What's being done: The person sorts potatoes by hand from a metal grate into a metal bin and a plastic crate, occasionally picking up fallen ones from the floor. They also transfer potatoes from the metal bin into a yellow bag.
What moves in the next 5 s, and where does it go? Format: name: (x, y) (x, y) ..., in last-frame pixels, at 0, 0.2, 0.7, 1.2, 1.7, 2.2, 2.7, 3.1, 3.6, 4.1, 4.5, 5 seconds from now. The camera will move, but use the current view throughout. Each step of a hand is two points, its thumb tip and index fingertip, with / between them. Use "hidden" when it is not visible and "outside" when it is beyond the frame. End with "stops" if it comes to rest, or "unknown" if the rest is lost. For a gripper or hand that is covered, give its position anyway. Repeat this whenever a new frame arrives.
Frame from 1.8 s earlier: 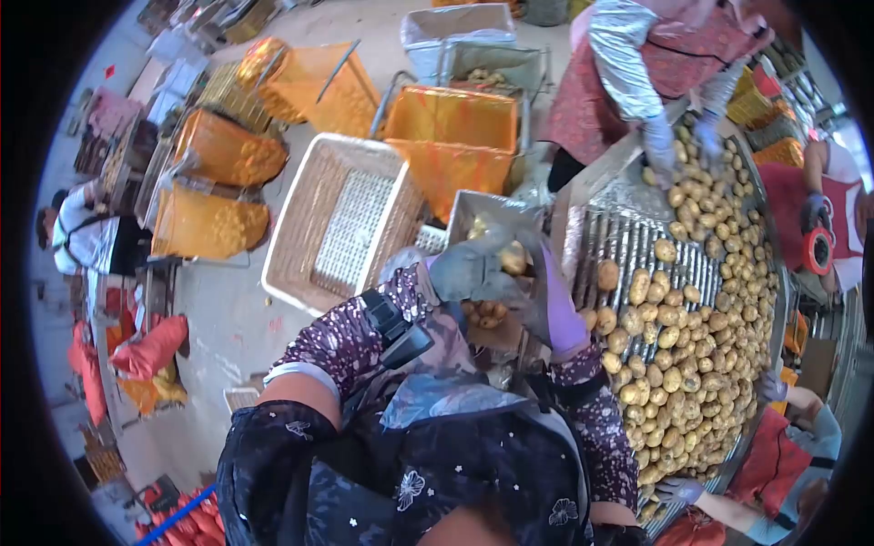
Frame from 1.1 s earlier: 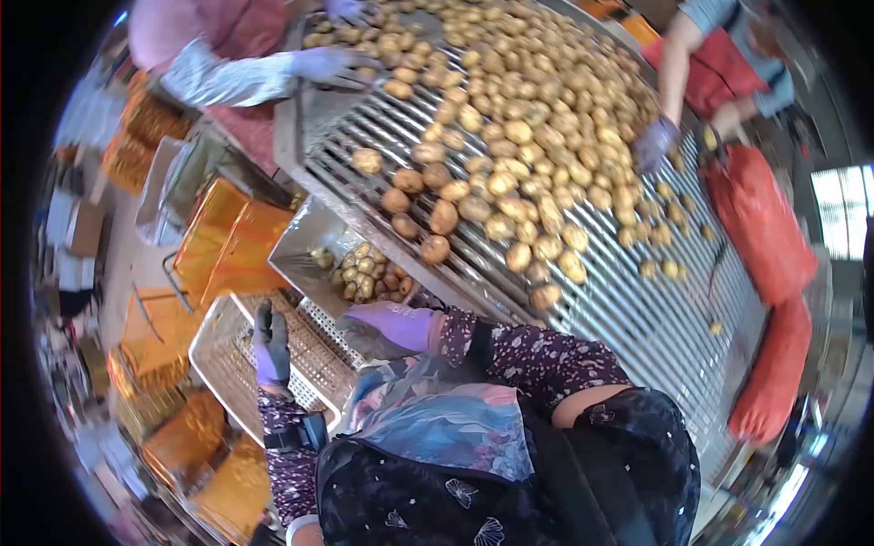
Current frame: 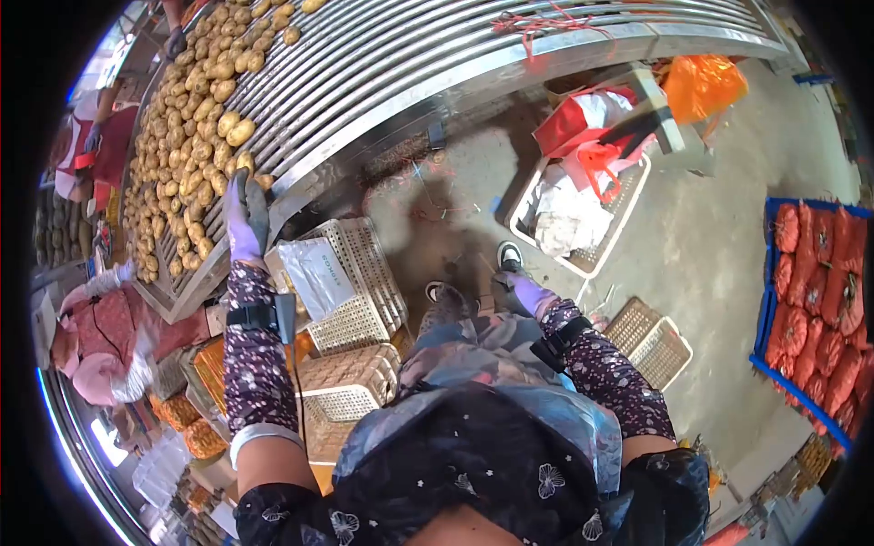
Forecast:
dark grey tape dispenser: (436, 134) (436, 134) (436, 134) (436, 134) (423, 144) (374, 194) (247, 344) (167, 402) (118, 256) (122, 189) (88, 196) (88, 196)
left hand: (256, 188)/(248, 175) (251, 199)/(236, 181) (336, 256)/(298, 245) (442, 303)/(418, 307) (441, 305)/(421, 308) (321, 246)/(296, 235) (263, 344)/(235, 315) (188, 400)/(185, 373) (139, 308)/(149, 289) (211, 360)/(218, 345) (200, 353)/(207, 339) (183, 313)/(186, 305)
right hand: (492, 288)/(489, 283) (494, 255)/(494, 251) (453, 174)/(453, 177) (446, 129)/(448, 127) (425, 139)/(421, 136) (390, 196)/(384, 194) (311, 334)/(291, 312) (196, 353)/(195, 325) (136, 255)/(136, 257) (127, 194)/(126, 199) (103, 197)/(109, 197) (185, 124)/(189, 109)

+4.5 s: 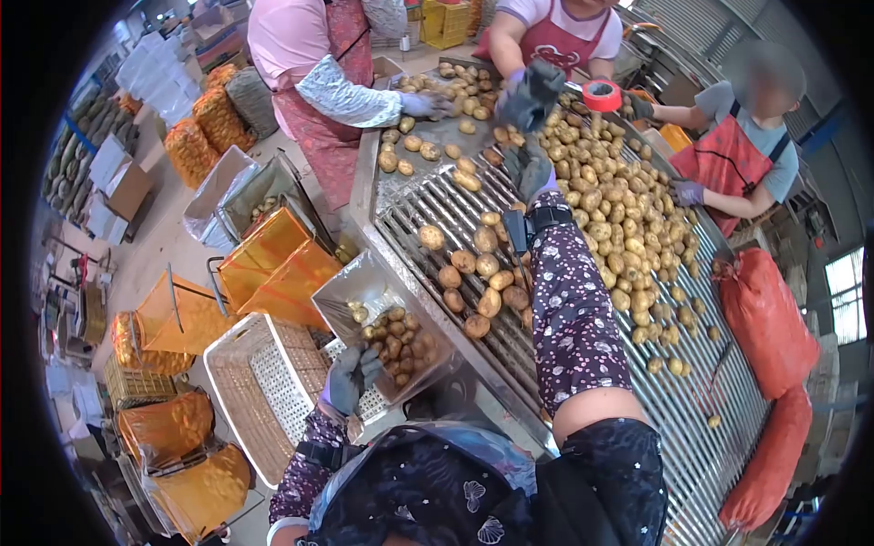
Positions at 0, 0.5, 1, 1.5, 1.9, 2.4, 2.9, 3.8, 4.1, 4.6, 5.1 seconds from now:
brown potato: hidden hidden hidden (481, 237) (481, 237) (481, 237) (458, 239) hidden hidden hidden hidden
handful of potatoes: hidden hidden hidden hidden hidden hidden hidden hidden hidden (487, 266) (465, 267)
left hand: (352, 349)/(366, 346) (404, 335)/(408, 327) (485, 321)/(497, 299) (488, 328)/(483, 296) (473, 300)/(469, 270) (462, 238)/(462, 226) (453, 234)/(456, 219) (312, 199)/(309, 192) (471, 275)/(475, 246) (468, 235)/(469, 230) (462, 262)/(474, 253)
right hand: (530, 136)/(520, 133) (595, 283)/(605, 273) (538, 239)/(572, 211) (529, 249)/(549, 218) (536, 265)/(536, 249) (497, 209)/(485, 204) (487, 221)/(480, 218) (543, 266)/(548, 247) (496, 288)/(506, 259) (530, 255)/(534, 243) (485, 238)/(489, 232)

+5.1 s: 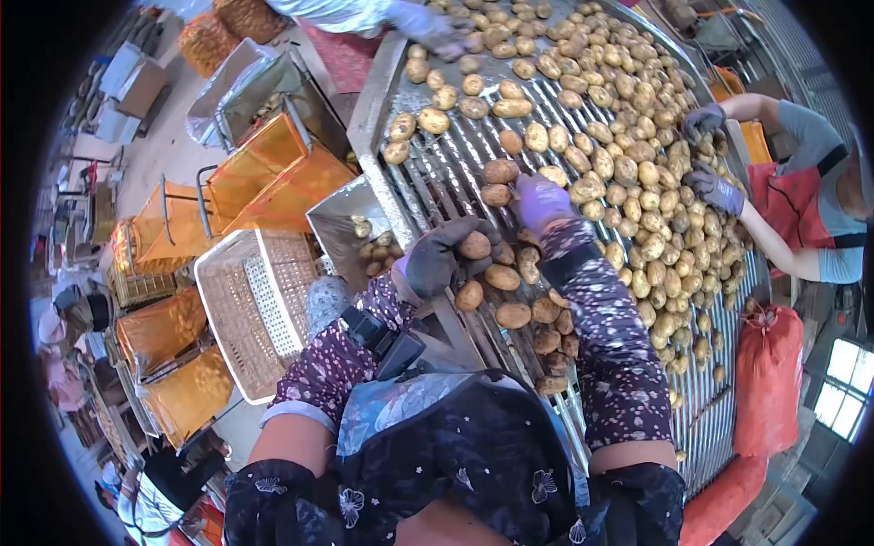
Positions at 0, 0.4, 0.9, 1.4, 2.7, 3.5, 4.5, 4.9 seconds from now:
handful of potatoes: (474, 246) (452, 242) (313, 225) hidden hidden hidden hidden hidden
handful of potatoes: hidden hidden hidden hidden (489, 280) (435, 292) (267, 187) hidden
left hand: (472, 241)/(491, 227) (424, 215)/(466, 209) (292, 203)/(317, 195) (431, 255)/(427, 219) (498, 272)/(512, 265) (448, 305)/(459, 279) (252, 178)/(265, 170) (444, 256)/(448, 221)
right hand: (515, 198)/(522, 190) (471, 244)/(473, 210) (416, 294)/(405, 273) (555, 323)/(588, 302) (549, 271)/(544, 245) (538, 209)/(530, 189) (390, 254)/(386, 218) (555, 347)/(588, 327)

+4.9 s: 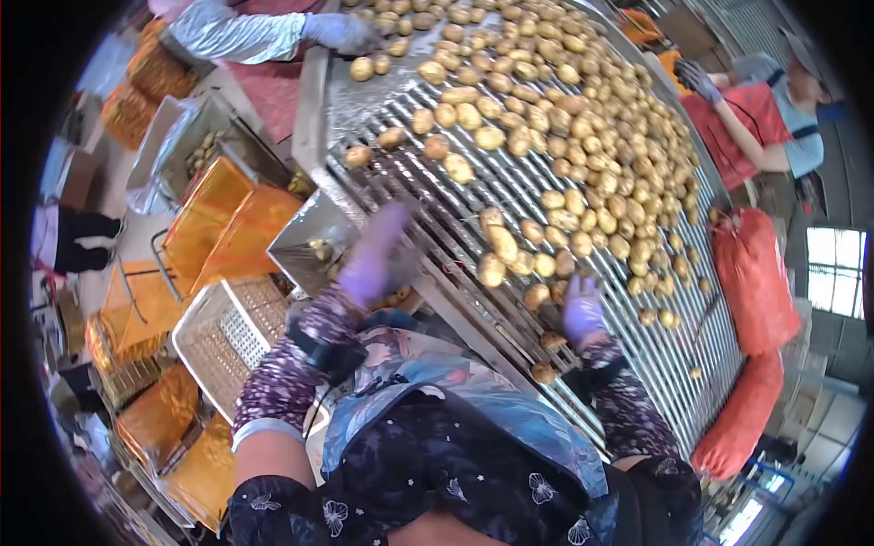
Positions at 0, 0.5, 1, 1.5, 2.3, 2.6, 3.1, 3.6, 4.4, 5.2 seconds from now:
handful of potatoes: hidden hidden hidden (479, 243) (440, 240) (418, 250) (366, 271) (147, 200) hidden hidden
left hand: (421, 242)/(416, 206) (439, 183)/(437, 153) (494, 201)/(506, 193) (474, 218)/(488, 208) (406, 215)/(450, 212) (384, 224)/(431, 223) (327, 259)/(356, 239) (132, 216)/(137, 195) (449, 239)/(442, 220) (351, 224)/(374, 206)
right hand: (546, 303)/(571, 274) (540, 261)/(542, 245) (549, 175)/(552, 164) (516, 174)/(515, 167) (502, 249)/(499, 231) (505, 256)/(498, 232) (378, 254)/(385, 221) (362, 268)/(346, 228) (422, 135)/(417, 129) (360, 160)/(349, 146)

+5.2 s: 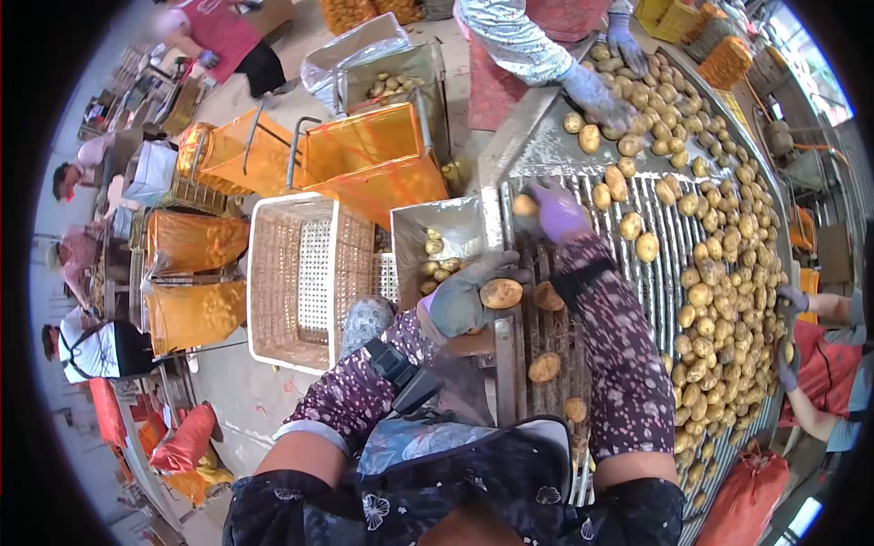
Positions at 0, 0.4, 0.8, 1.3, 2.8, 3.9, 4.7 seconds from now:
handful of potatoes: (501, 293) (418, 199) hidden hidden hidden hidden hidden
handful of potatoes: hidden hidden hidden hidden (616, 342) (402, 95) hidden
left hand: (492, 259)/(518, 257) (386, 165)/(425, 171) (429, 145)/(424, 133) (551, 297)/(570, 271) (627, 316)/(641, 336) (366, 93)/(393, 85) (613, 354)/(639, 342)
right hand: (531, 206)/(530, 187) (469, 274)/(492, 221) (634, 380)/(658, 367) (637, 363)/(657, 351) (672, 347)/(678, 337) (542, 275)/(556, 236) (680, 336)/(699, 329)

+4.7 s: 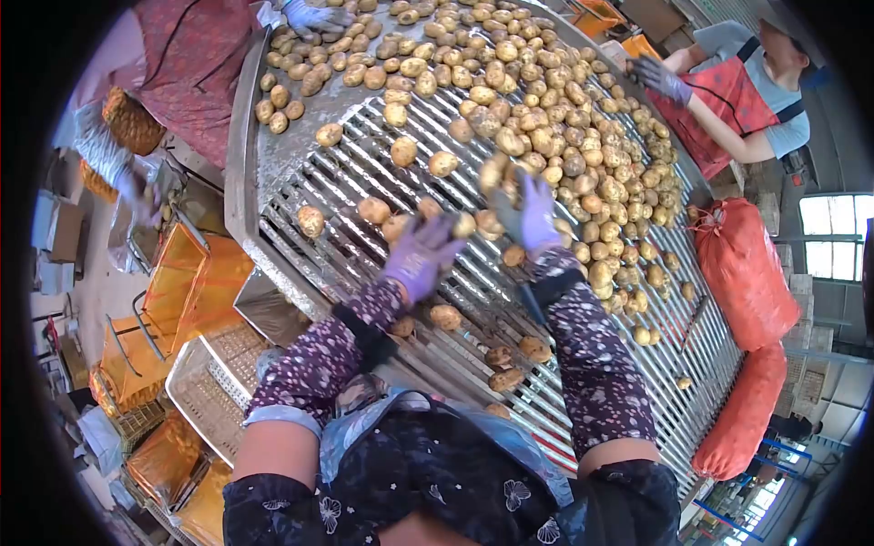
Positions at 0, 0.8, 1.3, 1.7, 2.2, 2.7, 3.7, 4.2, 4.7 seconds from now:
handful of potatoes: hidden hidden (435, 261) (418, 273) (387, 268) (312, 295) hidden hidden hidden
left hand: (450, 265)/(464, 235) (429, 237)/(425, 206) (432, 240)/(446, 229) (408, 249)/(429, 240) (354, 239)/(400, 233) (265, 291)/(305, 265) (280, 300)/(259, 278) (416, 296)/(440, 280) (449, 286)/(457, 265)
right hand: (496, 197)/(514, 174) (515, 138)/(515, 135) (479, 180)/(493, 146) (480, 149)/(478, 132) (396, 195)/(406, 180) (313, 289)/(308, 258) (567, 301)/(574, 289) (436, 296)/(451, 265) (508, 267)/(519, 245)

